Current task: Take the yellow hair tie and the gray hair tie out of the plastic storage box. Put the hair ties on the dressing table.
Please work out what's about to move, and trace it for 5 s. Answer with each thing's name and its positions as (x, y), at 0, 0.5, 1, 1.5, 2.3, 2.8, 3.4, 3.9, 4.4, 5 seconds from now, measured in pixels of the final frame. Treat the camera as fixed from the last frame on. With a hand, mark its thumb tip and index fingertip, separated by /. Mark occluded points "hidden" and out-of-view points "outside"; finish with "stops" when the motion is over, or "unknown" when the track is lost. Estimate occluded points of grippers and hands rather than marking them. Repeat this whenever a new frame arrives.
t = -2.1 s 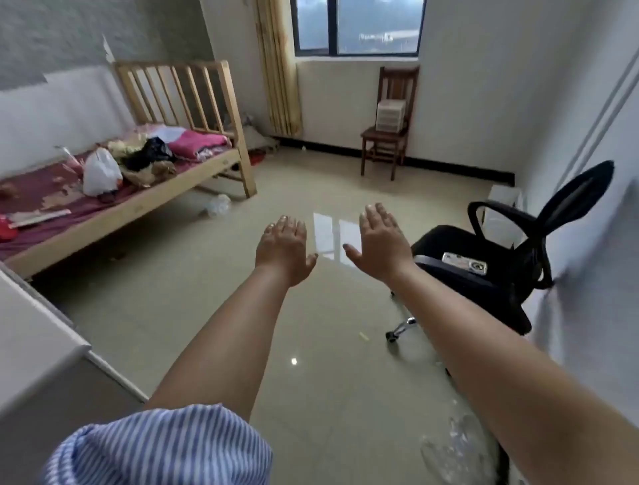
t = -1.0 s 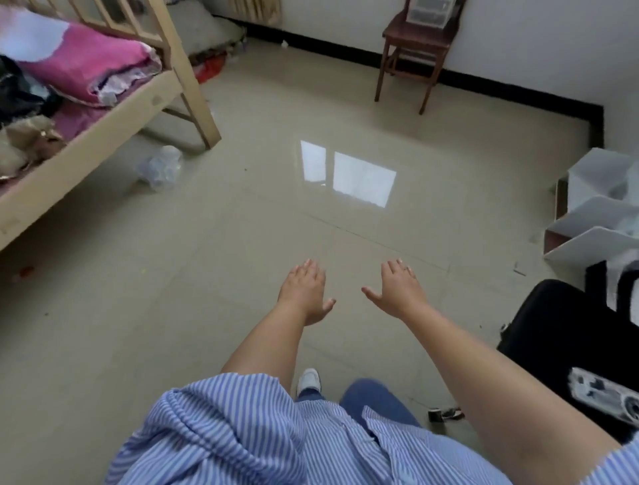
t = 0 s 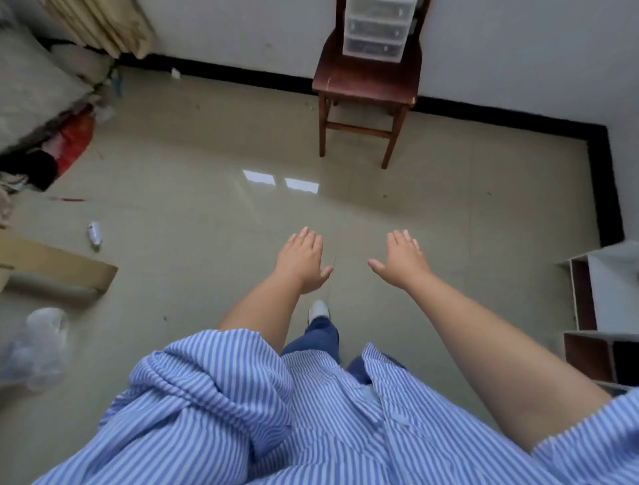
gray scrunchie hair tie: hidden hidden hidden hidden hidden hidden (379, 39) (372, 10) outside (315, 291)
clear plastic storage box drawer: (373, 46) (373, 46) (373, 46) (377, 39) (379, 42) (377, 38) (377, 38) (378, 21) hidden hidden
left hand: (330, 262)/(316, 229) (330, 77)/(320, 62) outside (354, 8)/outside (350, 11)/outside (357, 27)/(361, 26) (353, 7)/(354, 10) outside outside (364, 280)/(378, 294)
right hand: (370, 261)/(392, 232) (361, 88)/(380, 79) (367, 1)/(379, 11) (373, 16)/(376, 10) (375, 34)/(372, 30) (390, 28)/(389, 26) (376, 34)/(377, 42) (375, 8)/(373, 18) outside (321, 279)/(314, 300)

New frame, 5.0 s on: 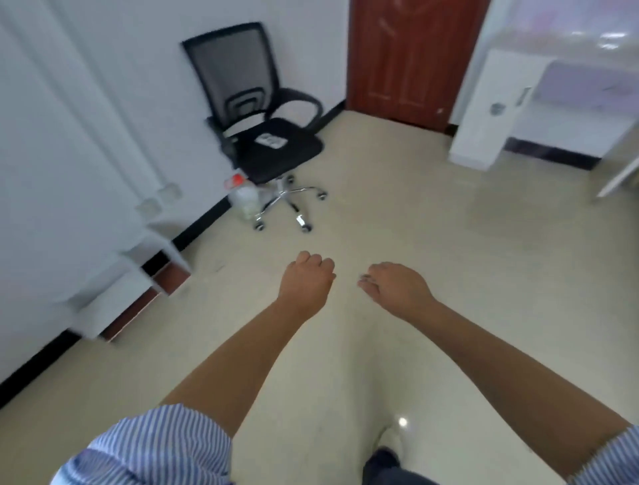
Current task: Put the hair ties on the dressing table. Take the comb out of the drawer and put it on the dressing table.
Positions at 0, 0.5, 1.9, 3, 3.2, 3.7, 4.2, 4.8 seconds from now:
yellow hair tie: hidden hidden (498, 31) (512, 49) stops
gray scrunchie hair tie: (363, 281) (454, 147) (525, 34) (529, 49) stops
wooden drawer with purple front: (591, 88) (591, 88) (591, 88) (591, 88) (591, 88) (609, 89) (607, 94) (594, 118)
teal tail comb: hidden hidden hidden hidden hidden hidden (620, 97) (611, 124)
left hand: (329, 271)/(321, 267) (417, 123)/(410, 128) (506, 20)/(502, 26) (550, 64)/(552, 62) (565, 76)/(570, 69) (570, 82)/(566, 80) (564, 99)/(562, 93) (591, 108)/(588, 107)
right hand: (359, 278)/(366, 277) (451, 130)/(457, 138) (528, 24)/(529, 29) (584, 73)/(586, 72) (599, 86)/(603, 87) (595, 94)/(598, 100) (597, 103)/(595, 108) (625, 120)/(625, 125)

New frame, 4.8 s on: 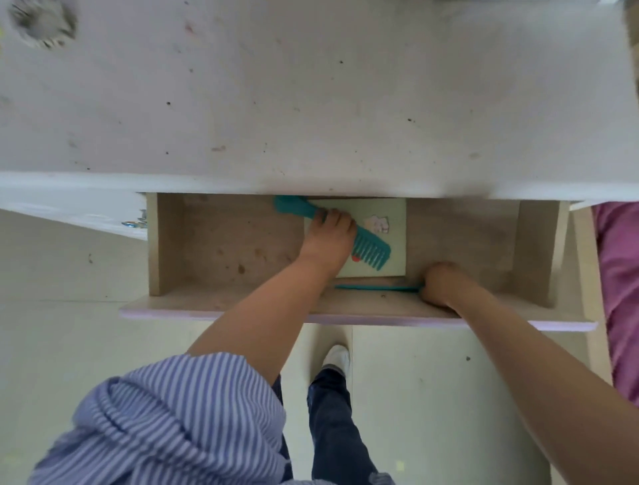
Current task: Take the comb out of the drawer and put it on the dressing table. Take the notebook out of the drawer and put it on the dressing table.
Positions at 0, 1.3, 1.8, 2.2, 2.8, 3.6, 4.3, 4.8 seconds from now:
wooden drawer with purple front: (357, 262) (357, 262) (357, 262) (357, 262) (357, 262) (357, 262) (364, 247) (362, 209)
teal wide-tooth comb: (337, 228) (123, 61) (112, 59) stops
teal tail comb: (399, 289) (206, 87) (173, 65) stops
light green notebook: (359, 237) (359, 237) (359, 237) (357, 240) (348, 261) (310, 80) stops
left hand: (342, 264)/(337, 241) (116, 50)/(116, 47) (149, 98)/(144, 80) (309, 250)/(295, 231) (299, 267)/(291, 264) (293, 218)/(262, 167) (350, 278)/(292, 220) (325, 251)/(294, 204)
right hand: (426, 284)/(429, 282) outside/(210, 12) (248, 59)/(253, 34) (390, 241)/(406, 218) (377, 269)/(381, 269) (365, 135)/(385, 122) (453, 297)/(454, 214) (454, 235)/(464, 187)

